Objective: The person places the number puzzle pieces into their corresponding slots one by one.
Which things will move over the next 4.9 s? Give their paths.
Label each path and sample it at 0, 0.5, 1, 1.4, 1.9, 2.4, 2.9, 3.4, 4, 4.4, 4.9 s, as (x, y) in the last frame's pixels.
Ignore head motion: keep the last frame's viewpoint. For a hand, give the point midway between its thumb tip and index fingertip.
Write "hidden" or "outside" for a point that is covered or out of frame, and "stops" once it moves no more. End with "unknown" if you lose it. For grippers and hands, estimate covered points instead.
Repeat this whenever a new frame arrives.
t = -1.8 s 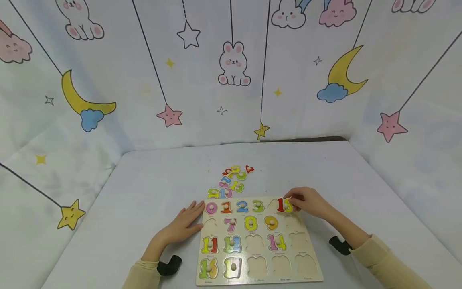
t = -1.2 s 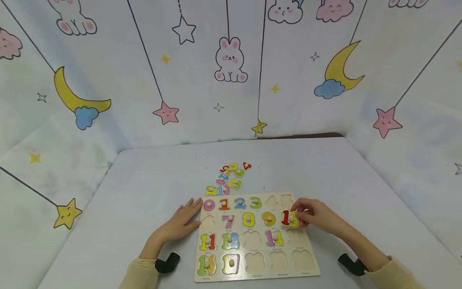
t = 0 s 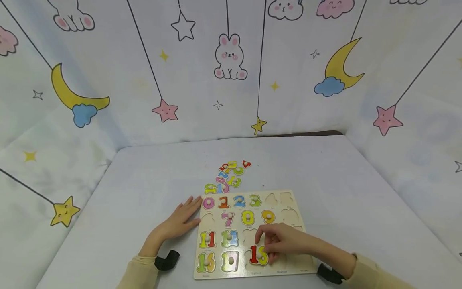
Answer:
right hand: (261, 250) (259, 258) (253, 265) (253, 266) (251, 264) (261, 261) (262, 267) (247, 219) (236, 179) stops

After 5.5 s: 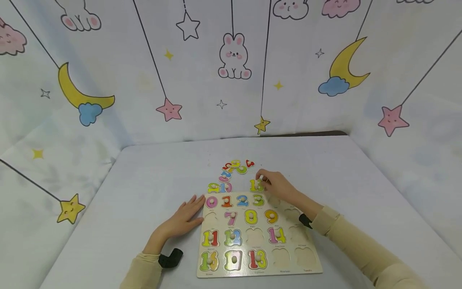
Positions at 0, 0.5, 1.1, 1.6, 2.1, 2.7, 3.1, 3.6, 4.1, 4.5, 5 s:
yellow and green number 13 piece: (257, 185) (271, 192) (260, 215) (254, 234) stops
right hand: (260, 182) (276, 190) (266, 213) (257, 229) (257, 233) (254, 237) (253, 240) (246, 228) (230, 187) stops

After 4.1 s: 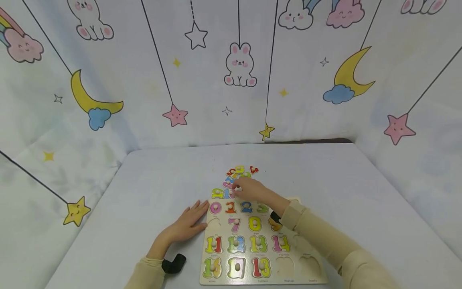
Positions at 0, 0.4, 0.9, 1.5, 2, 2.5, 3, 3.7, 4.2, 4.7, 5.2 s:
blue and pink number 10 piece: (229, 193) (229, 193) (228, 193) (234, 194) (255, 201) (286, 214) (299, 220) (298, 222) stops
right hand: (234, 192) (233, 192) (232, 190) (237, 194) (259, 198) (291, 209) (304, 214) (300, 218) (297, 219) (298, 224) (297, 224)

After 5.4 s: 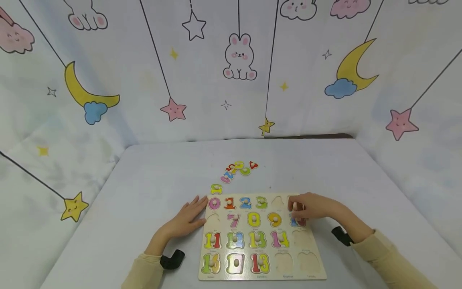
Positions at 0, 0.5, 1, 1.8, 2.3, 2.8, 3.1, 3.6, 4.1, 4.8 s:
green number 6 piece: (245, 171) (245, 171) (244, 172) (251, 168) (250, 170) (251, 172) (251, 176) (216, 204) (211, 220) (213, 220)
right hand: (291, 214) (256, 174) (248, 173) (254, 169) (252, 171) (253, 174) (251, 175) (220, 199) (214, 214) (213, 217)

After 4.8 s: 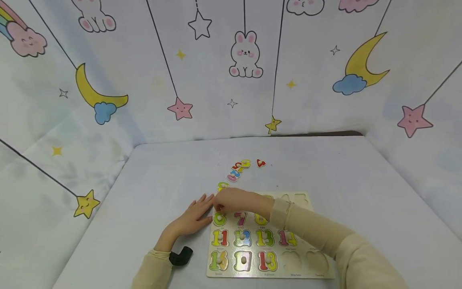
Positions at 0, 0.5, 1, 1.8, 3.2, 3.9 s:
yellow and green number 19 piece: (223, 186) (223, 186) (223, 186) (223, 186) (229, 186) (258, 182)
right hand: (220, 216) (222, 214) (221, 215) (228, 185) (228, 186) (256, 183)

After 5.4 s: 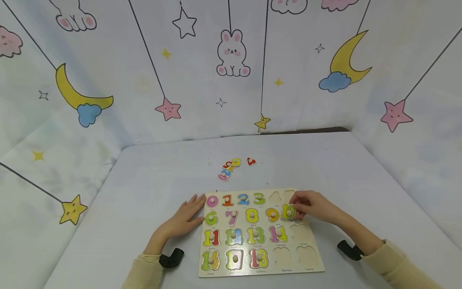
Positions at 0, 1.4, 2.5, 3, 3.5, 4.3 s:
yellow and green number 19 piece: (289, 212) (283, 257) stops
blue and pink number 20 piece: (224, 175) (224, 175) (224, 175) (222, 175) (221, 175) (254, 187)
right hand: (294, 209) (286, 251) (236, 179) (223, 175) (222, 175) (257, 184)

